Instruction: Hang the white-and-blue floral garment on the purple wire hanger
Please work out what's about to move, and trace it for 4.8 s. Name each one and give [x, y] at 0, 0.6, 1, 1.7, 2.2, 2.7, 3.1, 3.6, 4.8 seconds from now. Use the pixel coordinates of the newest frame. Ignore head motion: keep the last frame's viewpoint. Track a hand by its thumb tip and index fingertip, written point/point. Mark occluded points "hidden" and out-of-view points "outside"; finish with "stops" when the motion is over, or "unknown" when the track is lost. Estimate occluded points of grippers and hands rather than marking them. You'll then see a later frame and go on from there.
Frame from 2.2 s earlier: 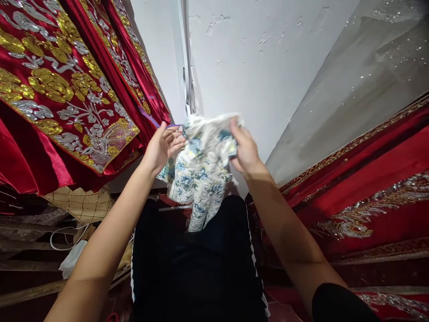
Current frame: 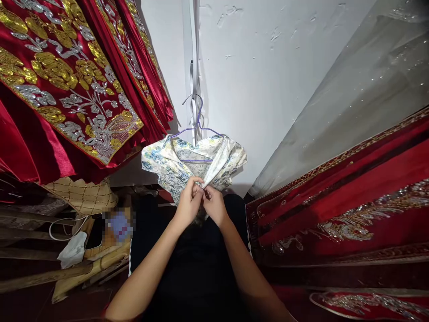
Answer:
white-and-blue floral garment: [193, 170] [195, 177] [198, 178] [205, 172] [213, 183] [191, 205] [203, 204] [194, 196] [204, 184]
purple wire hanger: [195, 139] [195, 139] [195, 139] [195, 139] [195, 139] [195, 139] [195, 139] [195, 139] [210, 137]
left hand: [204, 191]/[204, 185] [198, 141]/[186, 136] [198, 152]/[186, 149] [195, 184]/[191, 178] [182, 146]/[180, 142] [176, 185]/[176, 184] [200, 199]/[206, 194] [173, 200]/[164, 206] [175, 146]/[177, 149]
right hand: [198, 197]/[199, 200] [201, 184]/[203, 183] [203, 148]/[202, 153] [243, 126]/[240, 140] [276, 185]/[268, 195] [206, 188]/[204, 195] [205, 190]/[196, 190] [209, 167]/[202, 152] [250, 156]/[257, 135]

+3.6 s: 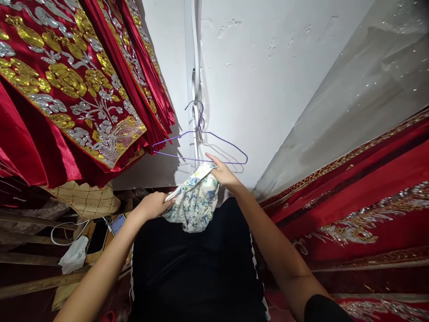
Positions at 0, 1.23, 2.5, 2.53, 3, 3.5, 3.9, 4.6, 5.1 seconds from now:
white-and-blue floral garment: [196, 199] [206, 186] [213, 180] [214, 182] [140, 230] [188, 182] [188, 181] [199, 183] [187, 180]
purple wire hanger: [200, 146] [212, 140] [209, 127] [200, 134] [161, 170] [183, 140] [182, 140] [193, 144] [193, 144]
left hand: [176, 203]/[167, 208] [177, 149]/[179, 152] [191, 132]/[192, 131] [194, 134]/[194, 134] [173, 135]/[198, 162] [167, 172]/[173, 168] [176, 194]/[172, 188] [180, 199]/[179, 195] [180, 200]/[181, 194]
right hand: [211, 170]/[204, 155] [251, 158]/[258, 138] [280, 170]/[264, 160] [273, 180]/[256, 166] [210, 167]/[206, 158] [242, 133]/[238, 141] [247, 130]/[242, 135] [260, 163]/[253, 163] [190, 201]/[191, 212]

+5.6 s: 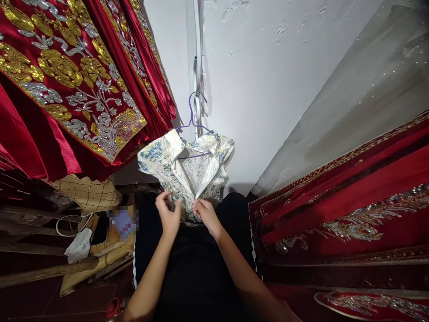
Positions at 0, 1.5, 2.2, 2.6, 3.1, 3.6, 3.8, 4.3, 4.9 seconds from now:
white-and-blue floral garment: [189, 174] [197, 176] [202, 217] [196, 189] [198, 186] [195, 187] [197, 189] [208, 174] [204, 175]
purple wire hanger: [192, 136] [192, 136] [192, 136] [192, 136] [192, 136] [203, 143] [205, 141] [195, 132] [194, 131]
left hand: [179, 201]/[171, 195] [157, 179]/[158, 184] [198, 182]/[210, 183] [177, 192]/[171, 198] [153, 167]/[151, 171] [157, 160]/[157, 162] [162, 153]/[168, 142] [157, 144]/[158, 136] [157, 145]/[161, 140]
right hand: [193, 202]/[193, 209] [192, 188]/[193, 199] [198, 203]/[200, 202] [207, 156]/[203, 150] [215, 162]/[215, 164] [213, 165]/[214, 166] [223, 166]/[218, 157] [244, 152]/[242, 150] [261, 146]/[250, 147]

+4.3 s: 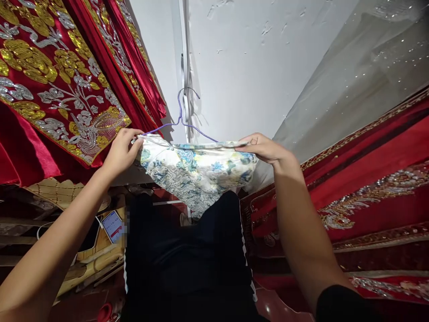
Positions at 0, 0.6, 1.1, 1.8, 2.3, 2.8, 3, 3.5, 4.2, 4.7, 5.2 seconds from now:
white-and-blue floral garment: [198, 173] [194, 174] [182, 192] [178, 190] [191, 175] [188, 171] [185, 171] [188, 168] [191, 176] [201, 170] [198, 181]
purple wire hanger: [184, 131] [183, 130] [159, 136] [163, 148] [188, 136] stops
left hand: [145, 144]/[147, 136] [146, 145]/[149, 140] [161, 132]/[169, 145] [147, 140]/[150, 137] [188, 185]/[189, 180] [194, 197]/[200, 194] [192, 196]/[197, 194] [189, 181]/[179, 174] [189, 146]/[177, 139] [192, 170]/[182, 165] unknown
right hand: [232, 151]/[231, 149] [249, 145]/[238, 145] [203, 204]/[189, 188] [224, 156]/[219, 158] [241, 141]/[236, 144] [201, 199]/[202, 197] [191, 201]/[191, 200] [191, 200]/[197, 203] [198, 148]/[196, 139] [233, 134]/[231, 139] [242, 180]/[237, 187]

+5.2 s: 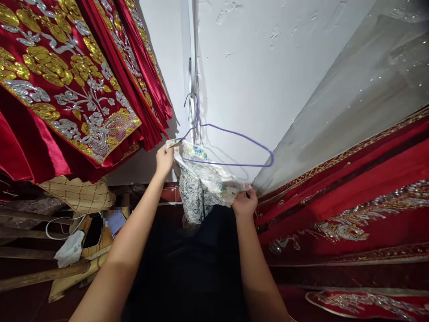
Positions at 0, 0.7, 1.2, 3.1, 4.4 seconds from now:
white-and-blue floral garment: [202, 183] [189, 206] [208, 204] [200, 178] [183, 189]
purple wire hanger: [213, 145] [213, 145] [213, 145] [196, 132] [174, 150]
right hand: [248, 184]/[242, 190] [189, 175]/[190, 189] [209, 188]/[211, 193] [251, 145]/[235, 148] [223, 141]/[220, 147]

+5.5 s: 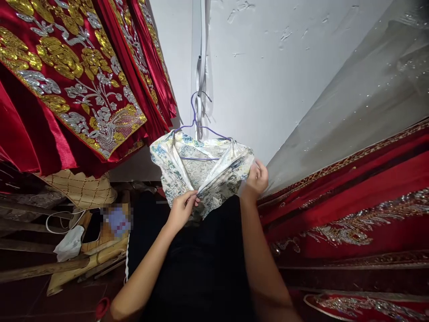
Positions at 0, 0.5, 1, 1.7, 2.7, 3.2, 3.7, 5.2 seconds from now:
white-and-blue floral garment: [200, 174] [192, 166] [200, 172] [203, 172] [202, 172] [201, 170] [207, 180] [205, 184]
left hand: [198, 197]/[200, 195] [204, 186]/[192, 185] [206, 141]/[190, 138] [204, 175]/[195, 173] [200, 155]/[204, 163] [201, 170]/[201, 178] [166, 151]/[167, 150] [164, 197]/[162, 198]

